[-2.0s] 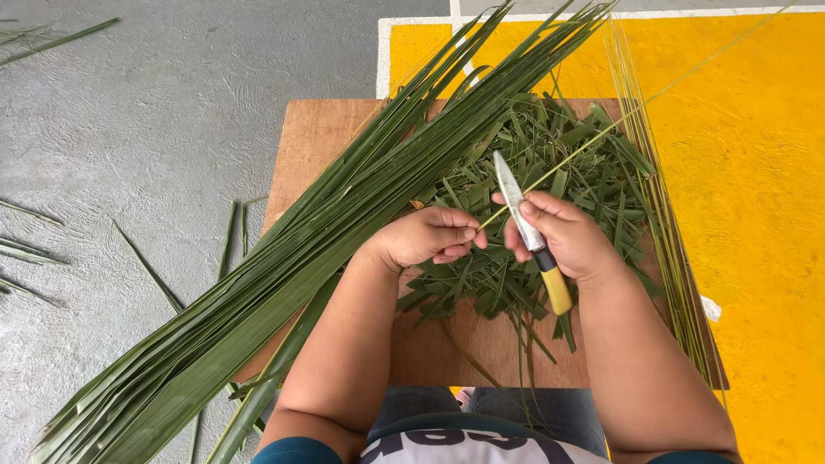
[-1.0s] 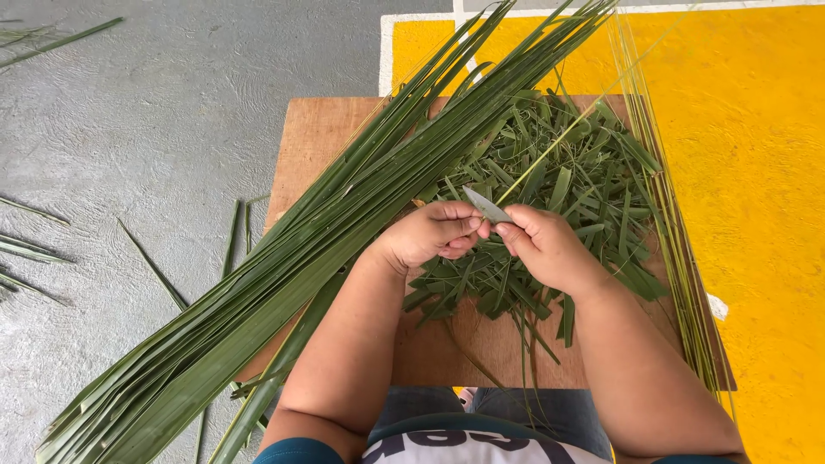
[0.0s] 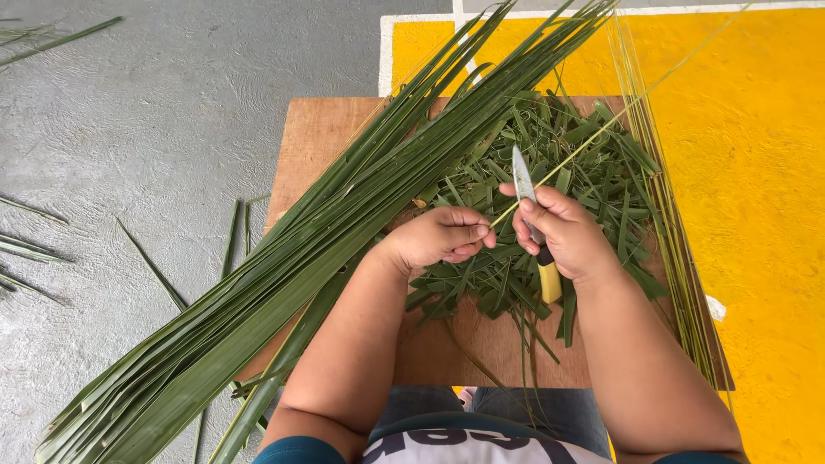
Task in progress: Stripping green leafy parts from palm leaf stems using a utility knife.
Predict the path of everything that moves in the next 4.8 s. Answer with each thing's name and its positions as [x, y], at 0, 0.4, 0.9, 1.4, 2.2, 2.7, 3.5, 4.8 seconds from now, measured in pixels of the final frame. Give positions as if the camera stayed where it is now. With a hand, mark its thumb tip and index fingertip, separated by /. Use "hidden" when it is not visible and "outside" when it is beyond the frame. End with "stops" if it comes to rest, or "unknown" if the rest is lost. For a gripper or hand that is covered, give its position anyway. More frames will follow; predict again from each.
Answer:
knife with yellow and black handle: [536, 229] [531, 232] [517, 263] [504, 251] [534, 223] [539, 218] [552, 217] [513, 230]
thin palm leaf midrib: [614, 120] [587, 130] [519, 136] [422, 108] [574, 117] [590, 102] [613, 107] [578, 122]
left hand: [487, 230]/[493, 247] [494, 232]/[498, 244] [452, 222]/[468, 208] [426, 165]/[442, 149] [495, 204]/[508, 199] [499, 206]/[509, 198] [497, 213]/[508, 203] [478, 209]/[479, 210]
right hand: [525, 203]/[504, 193] [518, 207]/[503, 205] [496, 252]/[487, 259] [506, 257]/[480, 239] [513, 208]/[526, 161] [521, 202]/[530, 161] [534, 195]/[545, 159] [492, 227]/[491, 189]

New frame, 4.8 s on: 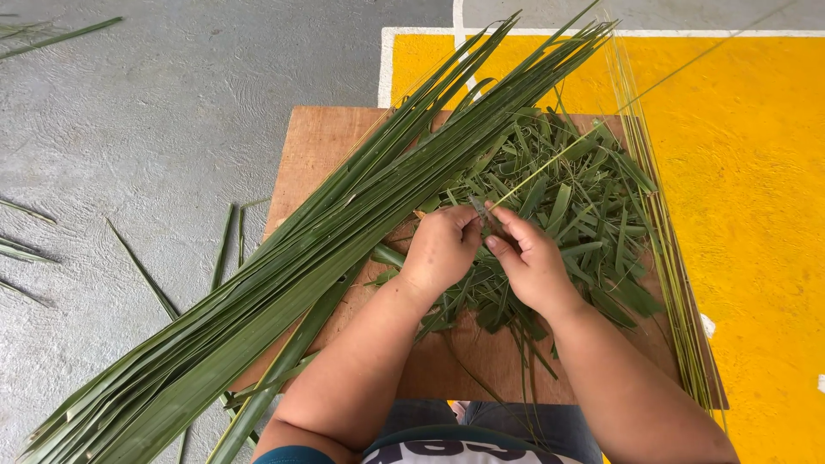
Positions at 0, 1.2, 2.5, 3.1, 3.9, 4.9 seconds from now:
knife with yellow and black handle: [509, 245] [551, 239] [532, 250] [548, 236] [552, 235] [508, 253]
thin palm leaf midrib: [574, 143] [557, 174] [521, 193] [522, 197] [518, 204] [499, 200]
right hand: [489, 241]/[488, 205] [549, 206]/[542, 178] [520, 223]/[514, 195] [533, 212]/[538, 182] [539, 207]/[543, 179] [485, 248]/[485, 207]

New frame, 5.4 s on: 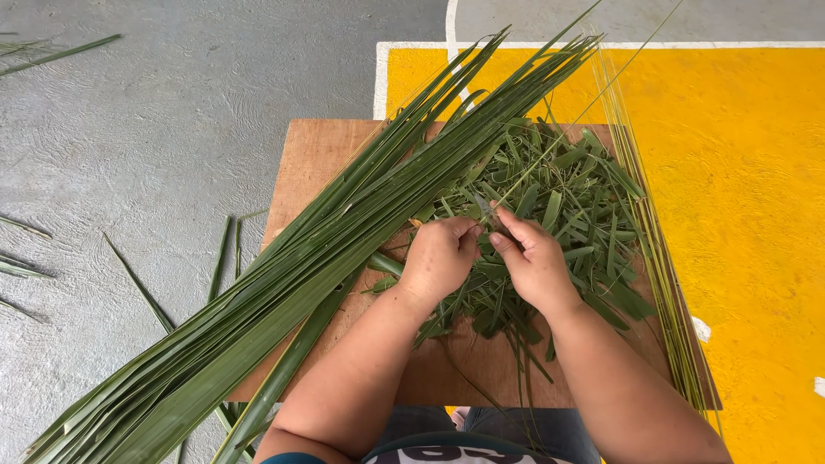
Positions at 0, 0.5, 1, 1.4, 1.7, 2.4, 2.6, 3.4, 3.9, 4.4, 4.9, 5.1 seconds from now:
knife with yellow and black handle: [512, 253] [509, 254] [537, 245] [514, 256] [511, 253] [543, 242] [520, 255] [539, 241] [513, 253] [550, 235] [526, 251] [540, 242]
thin palm leaf midrib: [490, 213] [486, 221] [493, 222] [484, 219] [482, 226] [486, 237] [477, 227] [485, 231] [477, 225] [483, 230] stops
left hand: [472, 232]/[478, 234] [474, 233]/[475, 230] [478, 240]/[482, 236] [471, 228]/[478, 232] [475, 229]/[482, 236] [480, 244]/[488, 252] [474, 237]/[479, 231] [478, 238]/[488, 238] stops
right hand: [493, 239]/[493, 206] [490, 240]/[490, 211] [520, 220]/[520, 193] [492, 240]/[489, 209] [492, 240]/[490, 210] [532, 212]/[526, 186] [504, 231]/[498, 203] [524, 215]/[525, 188] [494, 239]/[493, 206] [535, 209]/[537, 181] [509, 225]/[507, 202] [524, 213]/[520, 191]

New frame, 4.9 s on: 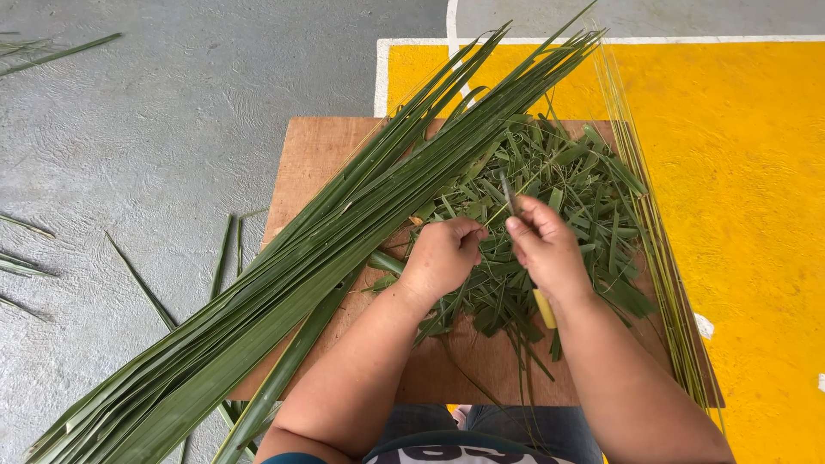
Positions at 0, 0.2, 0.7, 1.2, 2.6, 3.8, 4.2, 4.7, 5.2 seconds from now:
knife with yellow and black handle: [526, 249] [540, 240] [538, 242] [509, 259] [542, 238] [533, 243] [508, 260] [515, 254] [540, 236]
thin palm leaf midrib: [477, 232] [478, 232] [478, 232] [471, 230] [472, 239] [469, 239] [466, 239] [463, 239] [464, 247]
right hand: [509, 223]/[507, 199] [524, 211]/[520, 189] [525, 211]/[522, 192] [492, 237]/[491, 209] [527, 211]/[526, 187] [516, 218]/[514, 189] [490, 240]/[485, 216] [495, 235]/[496, 208] [521, 217]/[524, 191]

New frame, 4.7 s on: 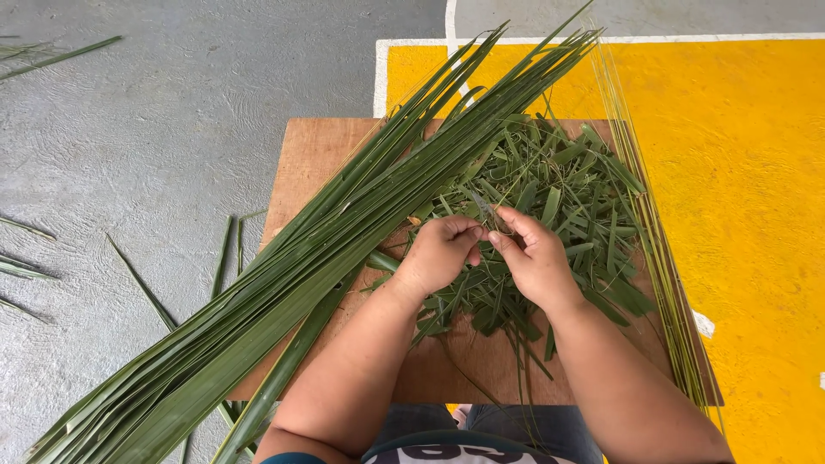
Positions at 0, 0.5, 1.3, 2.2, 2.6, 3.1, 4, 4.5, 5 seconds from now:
knife with yellow and black handle: [513, 254] [539, 236] [556, 233] [536, 240] [506, 258] [517, 255] [535, 246] [551, 235] [582, 220]
thin palm leaf midrib: [462, 238] [463, 247] [461, 252] [454, 255] [448, 249] [452, 252] [447, 254] [449, 259] [445, 263]
left hand: [477, 231]/[484, 238] [481, 236]/[488, 244] [475, 245]/[485, 251] [472, 247]/[483, 250] [472, 230]/[477, 230] [475, 236]/[481, 232] [471, 236]/[480, 230] [485, 241]/[493, 244] [480, 247]/[485, 251]
right hand: [493, 234]/[494, 207] [519, 216]/[522, 191] [546, 201]/[550, 178] [524, 211]/[521, 188] [486, 240]/[486, 209] [499, 232]/[500, 202] [521, 217]/[519, 189] [540, 205]/[543, 176] [579, 186]/[583, 162]

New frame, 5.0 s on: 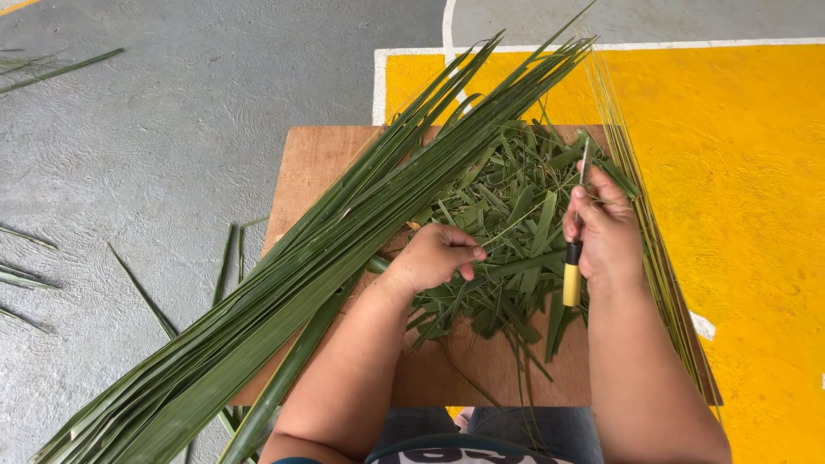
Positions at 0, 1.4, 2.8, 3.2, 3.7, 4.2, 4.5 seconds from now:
knife with yellow and black handle: [577, 223] [510, 262] [518, 255] [517, 255] [543, 240] [611, 217] [642, 209]
thin palm leaf midrib: [443, 267] [429, 255] [436, 265] [435, 264] [439, 266] [432, 254] [417, 245]
left hand: [478, 251]/[483, 255] [464, 229]/[467, 227] [470, 237]/[477, 232] [472, 235]/[478, 232] [483, 242]/[485, 241] [468, 239]/[473, 238] [446, 225]/[450, 226]
right hand: [575, 190]/[578, 166] [487, 244]/[480, 210] [499, 229]/[498, 202] [502, 230]/[498, 206] [534, 211]/[530, 187] [616, 178]/[621, 158] [660, 171]/[669, 153]

